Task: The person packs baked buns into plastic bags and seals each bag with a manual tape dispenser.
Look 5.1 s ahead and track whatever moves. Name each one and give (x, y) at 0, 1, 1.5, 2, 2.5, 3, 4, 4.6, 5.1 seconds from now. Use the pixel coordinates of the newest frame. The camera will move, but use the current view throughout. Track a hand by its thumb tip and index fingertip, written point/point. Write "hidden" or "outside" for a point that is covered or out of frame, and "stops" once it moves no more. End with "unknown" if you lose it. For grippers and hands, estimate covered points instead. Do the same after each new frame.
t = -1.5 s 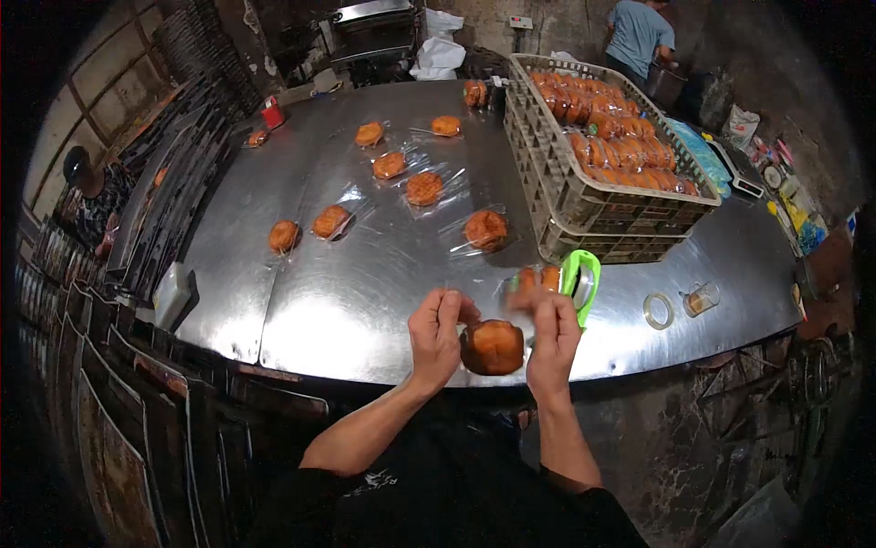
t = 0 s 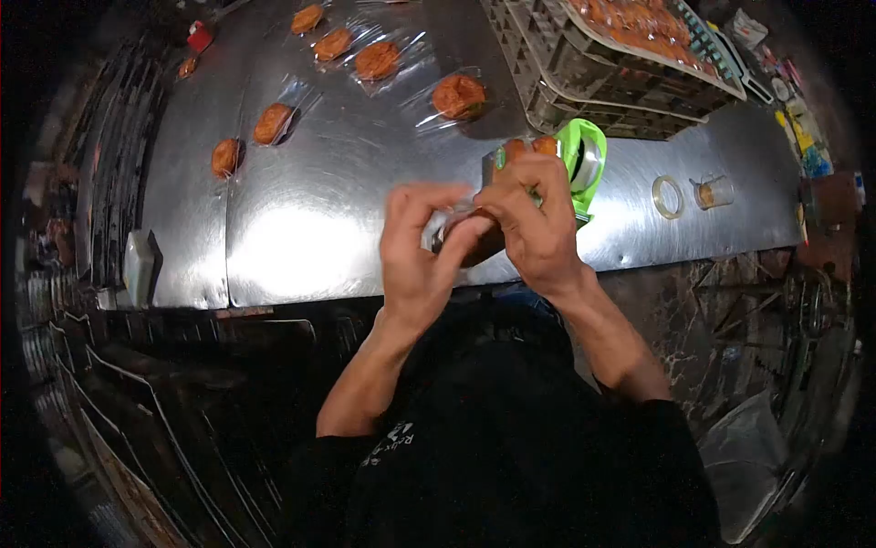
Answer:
bun in clear plastic bag: (472, 236) (489, 212) (464, 260) (503, 164) hidden hidden (491, 159) stops
bun in clear plastic bag: (457, 96) (457, 96) (457, 96) (457, 96) (487, 167) (475, 190) (402, 224) (529, 207) (571, 199)
left hand: (468, 208)/(447, 180) (485, 166)/(463, 165) (438, 200)/(410, 194) (496, 137)/(475, 128) (527, 108)/(507, 120) (457, 140)/(463, 139) (333, 172)/(360, 159) (511, 132)/(516, 159) (588, 157)/(587, 162)
right hand: (484, 204)/(491, 194) (561, 239)/(559, 251) (446, 226)/(465, 199) (554, 168)/(561, 156) (572, 171)/(601, 113) (533, 132)/(521, 134) (398, 220)/(415, 184) (613, 156)/(603, 161) (635, 141)/(636, 139)

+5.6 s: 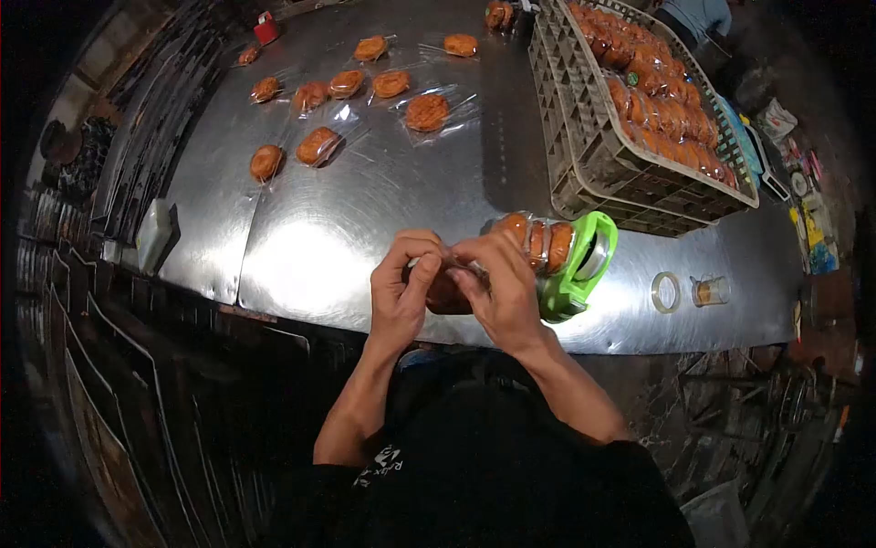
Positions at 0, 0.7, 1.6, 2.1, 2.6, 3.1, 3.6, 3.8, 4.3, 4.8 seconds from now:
bun in clear plastic bag: (449, 288) (425, 273) (486, 286) (518, 354) (552, 378) (548, 358) (567, 360) (564, 337) (493, 342) (492, 235)
left hand: (436, 256)/(438, 246) (410, 245)/(401, 254) (477, 259)/(457, 253) (531, 316)/(519, 306) (566, 353)/(582, 335) (562, 335)/(571, 328) (574, 342)/(589, 330) (582, 317)/(593, 295) (504, 306)/(516, 261) (479, 236)/(478, 212)
right hand: (457, 274)/(458, 250) (445, 248)/(456, 251) (541, 313)/(534, 319) (540, 334)/(552, 326) (597, 293)/(588, 300) (590, 277)/(585, 280) (623, 297)/(624, 292) (597, 333)/(594, 328) (520, 326)/(513, 313) (574, 303)/(590, 300)

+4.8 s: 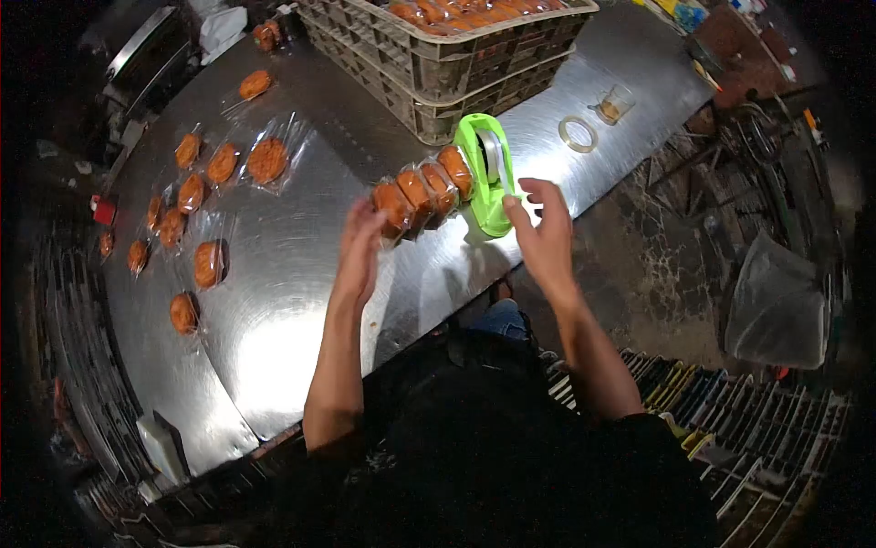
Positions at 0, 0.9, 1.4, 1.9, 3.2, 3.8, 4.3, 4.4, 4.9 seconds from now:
strip of clear tape: hidden (554, 156) (515, 153) (378, 396) hidden hidden hidden hidden hidden
left hand: (378, 218)/(365, 200) (506, 187)/(494, 128) (533, 171)/(502, 144) (398, 405)/(400, 415) (502, 178)/(477, 130) (503, 180)/(482, 132) (494, 182)/(490, 130) stops
right hand: (502, 203)/(514, 189) (609, 123)/(598, 141) (545, 185)/(540, 184) (448, 254)/(424, 241) (505, 165)/(506, 162) (508, 169)/(511, 167) stops

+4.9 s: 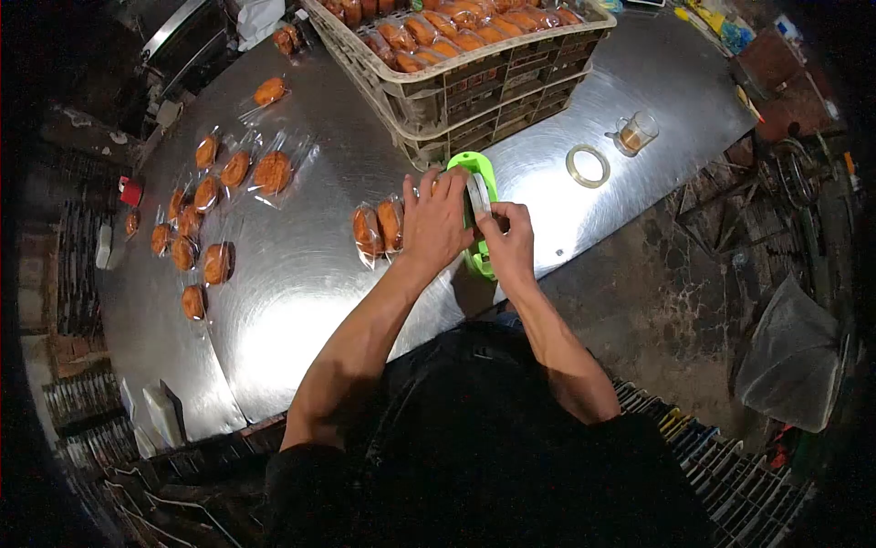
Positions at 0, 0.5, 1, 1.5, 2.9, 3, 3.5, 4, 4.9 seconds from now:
bun in clear plastic bag: (274, 173) (274, 173) (274, 173) (274, 173) (273, 166) (279, 166) (356, 254) (377, 291) (336, 328)
left hand: (465, 226)/(463, 174) (472, 228)/(460, 174) (468, 222)/(460, 180) (465, 229)/(459, 174) (292, 180)/(253, 163) (295, 175)/(256, 161) (298, 251)/(318, 231) (312, 311)/(327, 290) (278, 317)/(291, 310)
right hand: (480, 214)/(489, 214) (483, 214)/(491, 213) (480, 209)/(487, 211) (481, 208)/(477, 196) (554, 375)/(566, 359) (559, 378)/(576, 362) (350, 281)/(376, 225) (392, 264)/(394, 258) (298, 321)/(288, 296)

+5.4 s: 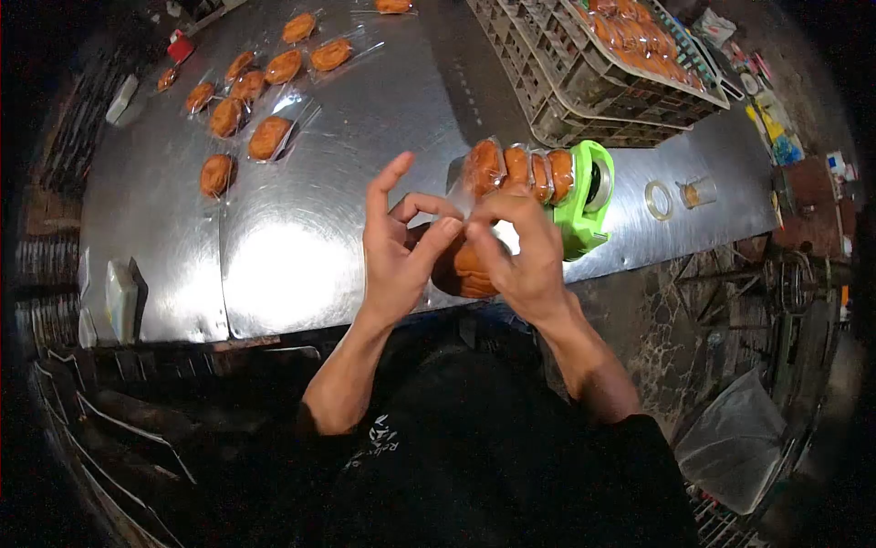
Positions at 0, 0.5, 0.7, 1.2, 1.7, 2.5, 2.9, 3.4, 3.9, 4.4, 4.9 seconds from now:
bun in clear plastic bag: (468, 267) (499, 189) (532, 193) (543, 225) (496, 239) hidden hidden hidden hidden hidden hidden
bun in clear plastic bag: (270, 137) (270, 137) (270, 137) (270, 137) (270, 137) (346, 122) (494, 228) (559, 269) (517, 261) (521, 239) (542, 200)
left hand: (455, 221)/(418, 164) (478, 190)/(464, 193) (492, 176)/(467, 163) (516, 192)/(496, 176) (477, 204)/(459, 187) (361, 137)/(336, 116) (463, 172)/(463, 166) (502, 182)/(503, 183) (506, 219)/(504, 218) (518, 220)/(512, 196) (533, 162)/(516, 162)
right hand: (471, 227)/(480, 210) (501, 177)/(506, 171) (587, 181)/(593, 170) (600, 238)/(596, 248) (499, 223)/(498, 209) (486, 206)/(500, 177) (514, 200)/(522, 185) (637, 213)/(618, 210) (520, 248)/(539, 202) (541, 213)/(546, 210) (604, 218)/(610, 218)

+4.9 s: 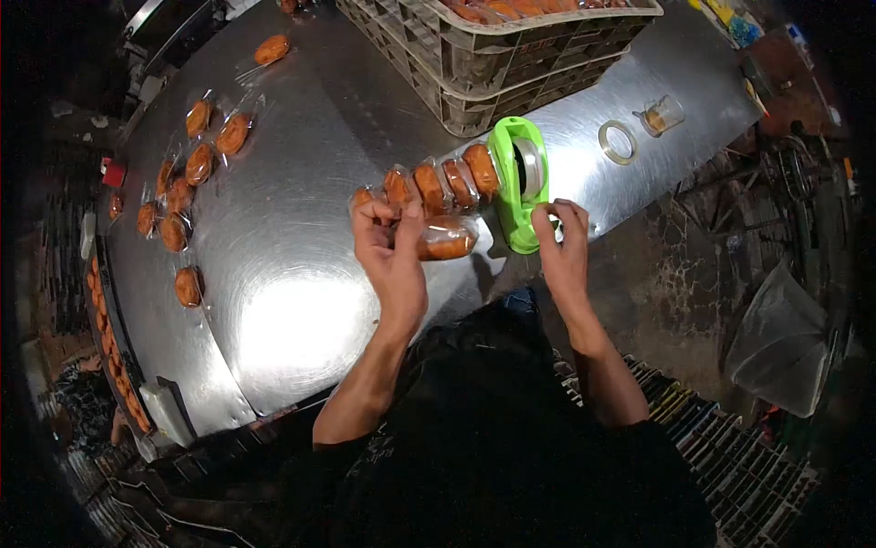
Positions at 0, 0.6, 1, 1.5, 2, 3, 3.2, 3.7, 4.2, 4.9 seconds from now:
bun in clear plastic bag: (401, 189) (401, 189) (401, 189) (421, 196) hidden hidden hidden hidden hidden hidden
bun in clear plastic bag: (365, 203) (365, 203) (365, 203) (395, 200) (297, 15) hidden hidden hidden hidden hidden
bun in clear plastic bag: (443, 238) (430, 291) (384, 336) (361, 201) outside hidden hidden hidden hidden hidden
bun in clear plastic bag: (189, 286) (189, 286) (189, 286) (189, 286) (189, 286) (189, 286) (189, 286) (189, 286) (195, 267) (375, 300)
left hand: (413, 208)/(396, 216) (404, 248)/(392, 255) (350, 279)/(343, 278) (396, 235)/(343, 171) (348, 11)/outside (248, 205)/(223, 221) (275, 328)/(261, 336) (261, 316)/(247, 314) (204, 251)/(179, 268) (288, 283)/(314, 257)
right hand: (537, 213)/(548, 205) (472, 282)/(475, 283) (400, 291)/(401, 263) (435, 192)/(401, 169) outside outside outside outside (541, 106)/(532, 72) (392, 253)/(396, 253)

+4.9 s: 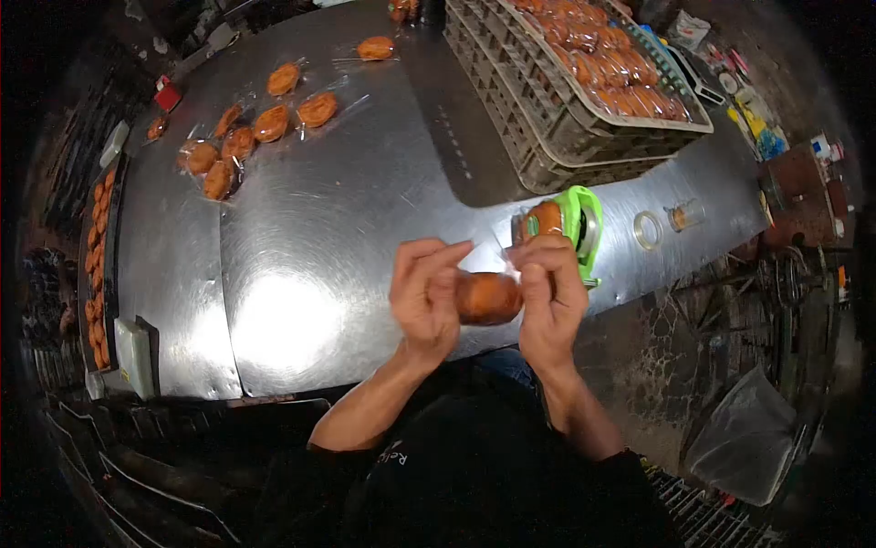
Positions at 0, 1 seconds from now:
bun in clear plastic bag: (487, 297) (535, 315)
left hand: (426, 254)/(444, 243) (525, 283)/(499, 248)
right hand: (533, 258)/(526, 261) (537, 294)/(540, 275)

